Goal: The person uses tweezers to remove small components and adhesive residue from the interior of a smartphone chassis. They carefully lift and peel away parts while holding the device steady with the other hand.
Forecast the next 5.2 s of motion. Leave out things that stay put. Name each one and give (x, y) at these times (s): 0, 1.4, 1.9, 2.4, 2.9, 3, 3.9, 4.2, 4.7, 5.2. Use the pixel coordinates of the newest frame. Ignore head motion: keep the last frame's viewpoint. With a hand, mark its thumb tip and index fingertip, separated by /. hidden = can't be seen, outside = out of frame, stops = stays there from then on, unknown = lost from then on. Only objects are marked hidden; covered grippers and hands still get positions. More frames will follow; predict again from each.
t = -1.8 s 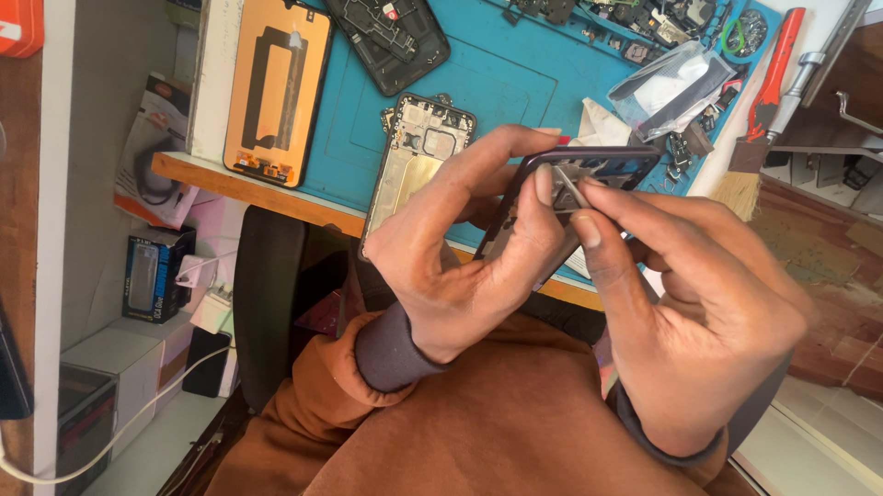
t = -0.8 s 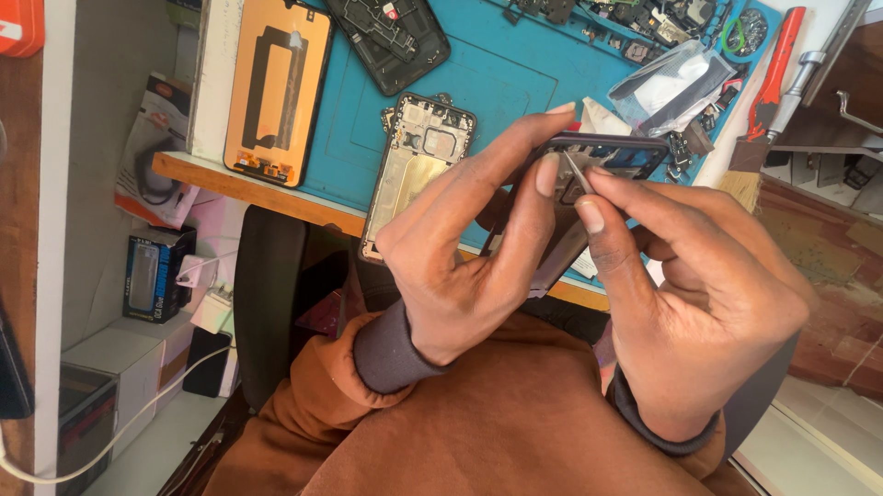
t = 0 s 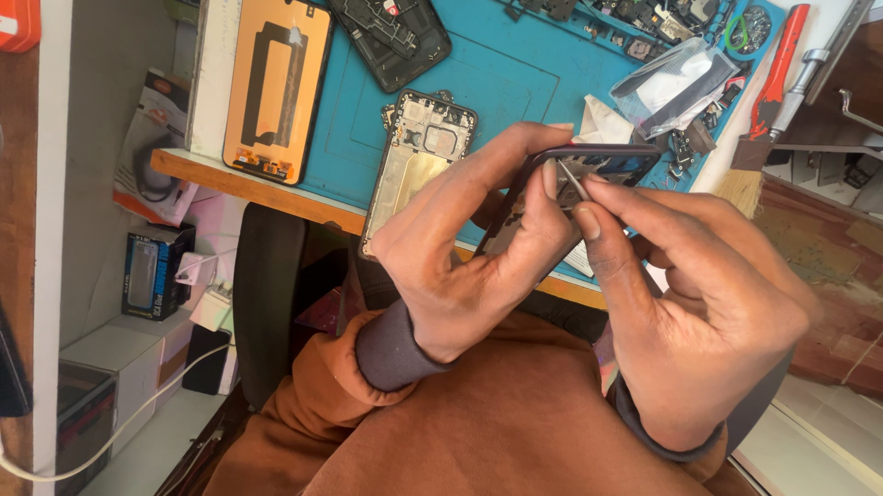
purple-edged smartphone chassis: (566, 214) (572, 232) (573, 239) (580, 236) (581, 234) (577, 234) (581, 240) (582, 234) stops
metal tweezers: (582, 193) (624, 213) (632, 221) (640, 223) (642, 221) (637, 218) (647, 222) (651, 217) stops
left hand: (556, 170)/(540, 128) (555, 177)/(548, 112) (566, 189)/(560, 121) (575, 195)/(566, 112) (567, 197)/(563, 122) (564, 193)/(557, 124) (560, 194)/(555, 115) (562, 186)/(554, 116) (574, 188)/(563, 127) (573, 185)/(566, 131)
right hand: (592, 218)/(613, 175) (606, 194)/(625, 172) (601, 194)/(627, 181) (604, 196)/(635, 179) (607, 192)/(639, 175) (606, 194)/(636, 176) (609, 197)/(641, 181) (605, 190)/(642, 168) stops

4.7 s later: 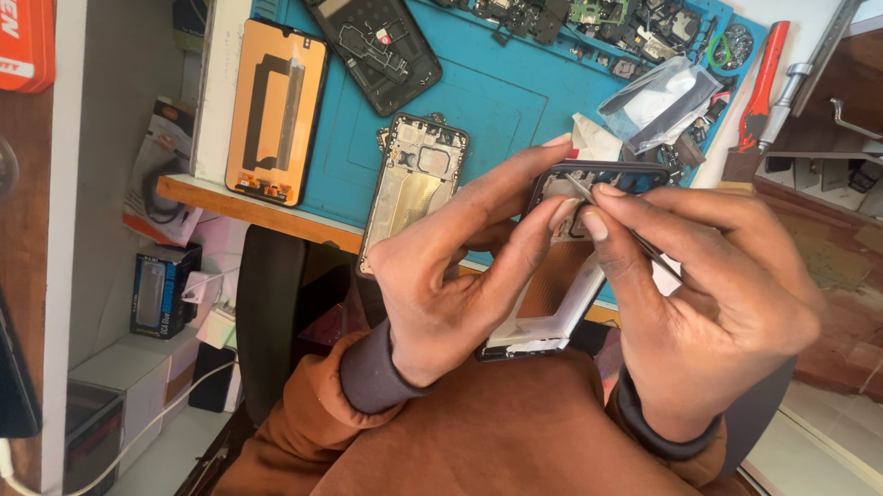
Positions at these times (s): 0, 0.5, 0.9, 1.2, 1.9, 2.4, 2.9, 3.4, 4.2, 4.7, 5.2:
purple-edged smartphone chassis: (567, 256) (566, 257) (564, 256) (558, 255) (566, 250) (559, 203) (531, 210) (519, 225) (522, 237) stops
metal tweezers: (632, 236) (632, 235) (630, 233) (628, 232) hidden hidden hidden (568, 205) (538, 215) stops
left hand: (553, 213)/(540, 156) (553, 210)/(543, 159) (549, 211)/(538, 151) (547, 206)/(536, 150) (533, 182)/(521, 130) (382, 135)/(376, 91) (458, 194)/(434, 131) (526, 209)/(520, 125) (523, 263)/(530, 145) (519, 266)/(532, 143) (521, 260)/(529, 137)
right hand: (590, 208)/(622, 193) (590, 208)/(623, 189) (589, 202)/(619, 186) (592, 209)/(620, 183) (641, 212)/(635, 190) (613, 164)/(604, 170) (569, 169)/(562, 179) (564, 210)/(571, 168) (540, 232)/(555, 193) (544, 232)/(561, 195) (542, 233)/(562, 195)

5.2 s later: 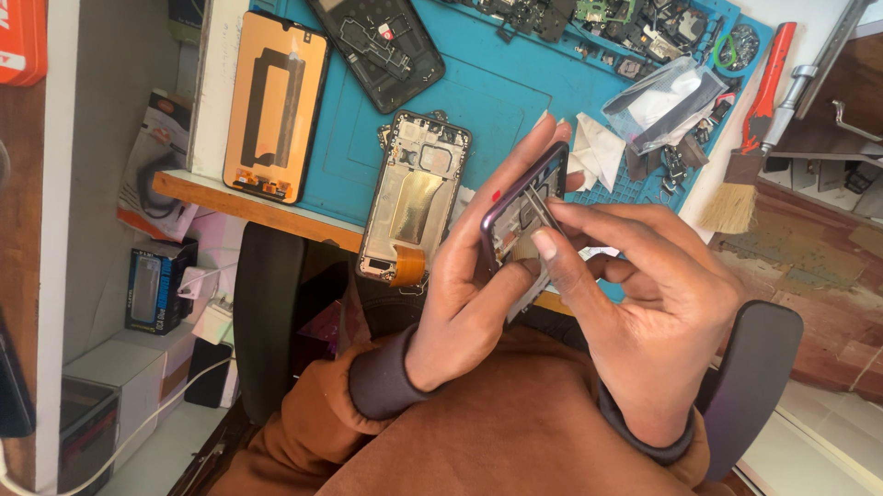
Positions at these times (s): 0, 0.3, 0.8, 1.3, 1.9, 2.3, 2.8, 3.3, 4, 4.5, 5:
purple-edged smartphone chassis: (526, 234) (521, 228) (523, 235) (517, 243) (520, 247) (529, 269) (526, 271) (522, 273) (508, 277) (508, 288) (513, 274)
metal tweezers: (548, 219) (546, 222) (554, 221) (598, 247) (592, 249) (573, 231) (553, 200) (551, 199) (618, 224) (616, 211) (588, 239)
left hand: (526, 261)/(537, 138) (524, 270)/(535, 149) (521, 279)/(542, 152) (516, 234)/(525, 130) (532, 243)/(541, 141) (525, 237)/(552, 149) (524, 239)/(551, 153) (527, 243)/(550, 153) (528, 248)/(547, 164) (526, 255)/(560, 182) (526, 260)/(553, 165)
right hand: (548, 234)/(569, 197) (550, 241)/(567, 202) (558, 240)/(574, 204) (576, 224)/(594, 197) (558, 217)/(585, 192) (558, 215)/(579, 199) (566, 214)/(585, 198) (574, 210)/(577, 198) (580, 220)/(571, 196) (581, 211)/(562, 199) (567, 233)/(578, 202)

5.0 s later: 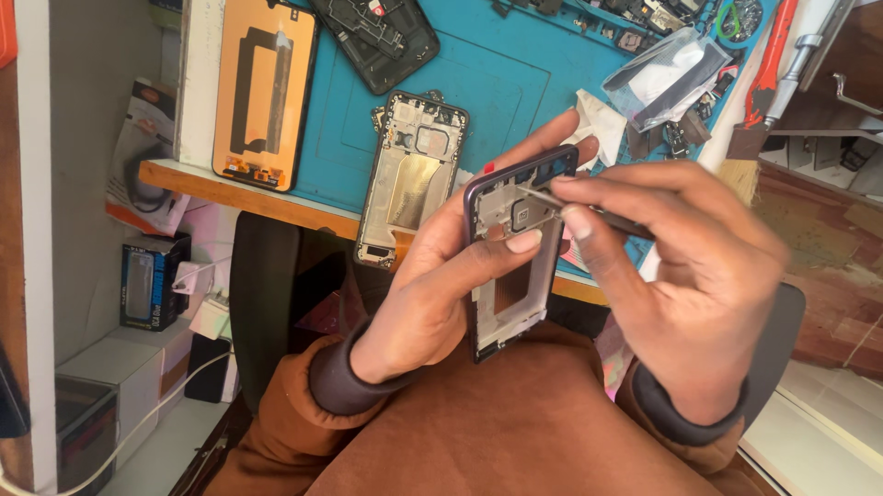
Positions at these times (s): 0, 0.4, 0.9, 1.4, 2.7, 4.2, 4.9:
purple-edged smartphone chassis: (515, 254) (515, 244) (518, 218) (522, 209) (530, 222) (524, 226) (571, 283)
metal tweezers: (593, 215) (560, 198) (581, 211) (547, 223) (544, 239) (666, 206) (694, 168)
left hand: (529, 238)/(555, 138) (531, 239)/(550, 134) (517, 210)/(541, 117) (432, 232)/(541, 117) (456, 252)/(572, 124) (401, 156)/(534, 93) (533, 200)/(618, 194)
right hand: (570, 210)/(582, 176) (573, 208)/(578, 173) (562, 218)/(580, 193) (545, 246)/(556, 206) (540, 263)/(557, 231) (663, 189)/(683, 161) (737, 104)/(734, 100)

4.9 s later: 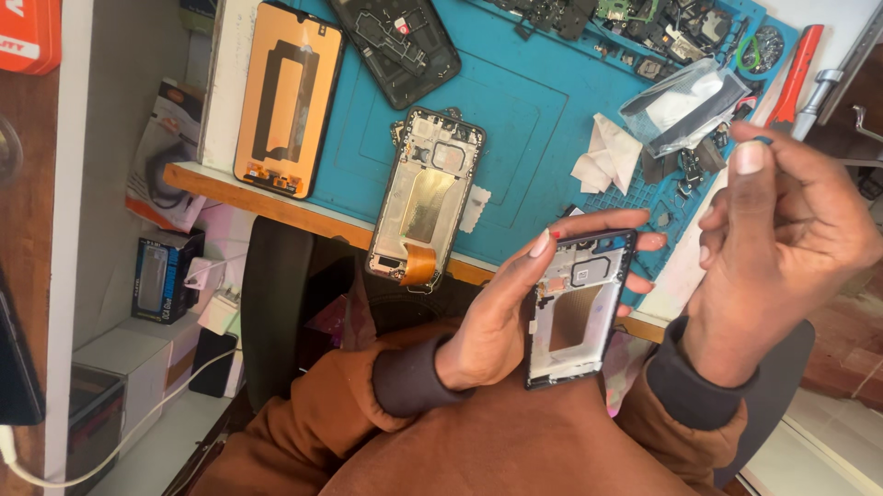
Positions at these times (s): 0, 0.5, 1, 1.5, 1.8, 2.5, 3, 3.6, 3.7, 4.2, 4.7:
purple-edged smartphone chassis: (577, 309) (564, 299) (570, 323) (572, 317) (553, 289) (538, 264) stops
metal tweezers: (703, 204) (722, 180) (746, 188) (748, 195) (710, 217) (573, 236) (566, 232) (565, 224) stops
left hand: (542, 226)/(627, 223) (530, 214)/(613, 211) (499, 185)/(616, 208) (494, 203)/(628, 207) (477, 192)/(593, 174) (482, 236)/(561, 154) (487, 234)/(558, 155) (485, 230)/(557, 153) (485, 232)/(557, 156) (484, 229)/(556, 155) (477, 233)/(550, 161)
right hand: (747, 143)/(745, 138) (694, 141)/(690, 126) (698, 146)/(708, 136) (686, 177)/(710, 146) (686, 217)/(708, 164) (574, 255)/(582, 234) (568, 252)/(572, 236) (568, 245)/(573, 227) (569, 244)/(573, 229) stops

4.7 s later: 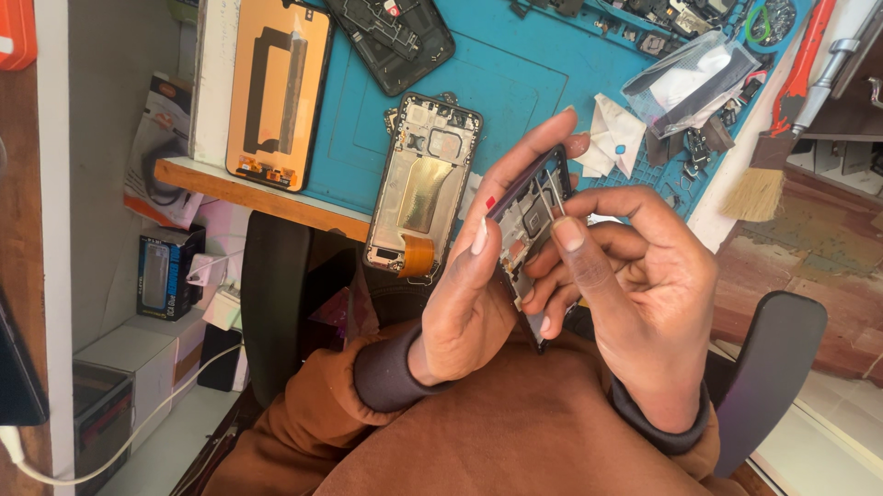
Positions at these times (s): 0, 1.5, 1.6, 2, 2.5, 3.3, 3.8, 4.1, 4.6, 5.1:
purple-edged smartphone chassis: (533, 245) (557, 285) (551, 282) (556, 295) (536, 293) (545, 286) (551, 279) (521, 280) (531, 273) (525, 264)
metal tweezers: (557, 209) (684, 245) (674, 241) (665, 226) (630, 222) (681, 238) (675, 232) (634, 226) (632, 266) (622, 255)
left hand: (470, 219)/(548, 142) (576, 224)/(568, 244) (570, 228)/(563, 242) (577, 242)/(576, 224) (561, 228)/(552, 224) (576, 245)/(565, 214) (584, 249)/(570, 208) (545, 210)/(551, 152) (557, 216)/(557, 158) (563, 210)/(552, 163)
right hand: (568, 231)/(566, 212) (633, 230)/(626, 232) (627, 237)/(625, 235) (625, 231)/(618, 225) (595, 229)/(584, 212) (620, 239)/(618, 216) (613, 225)/(621, 206) (639, 243)/(650, 205) (607, 234)/(636, 224) (597, 223)/(628, 211)

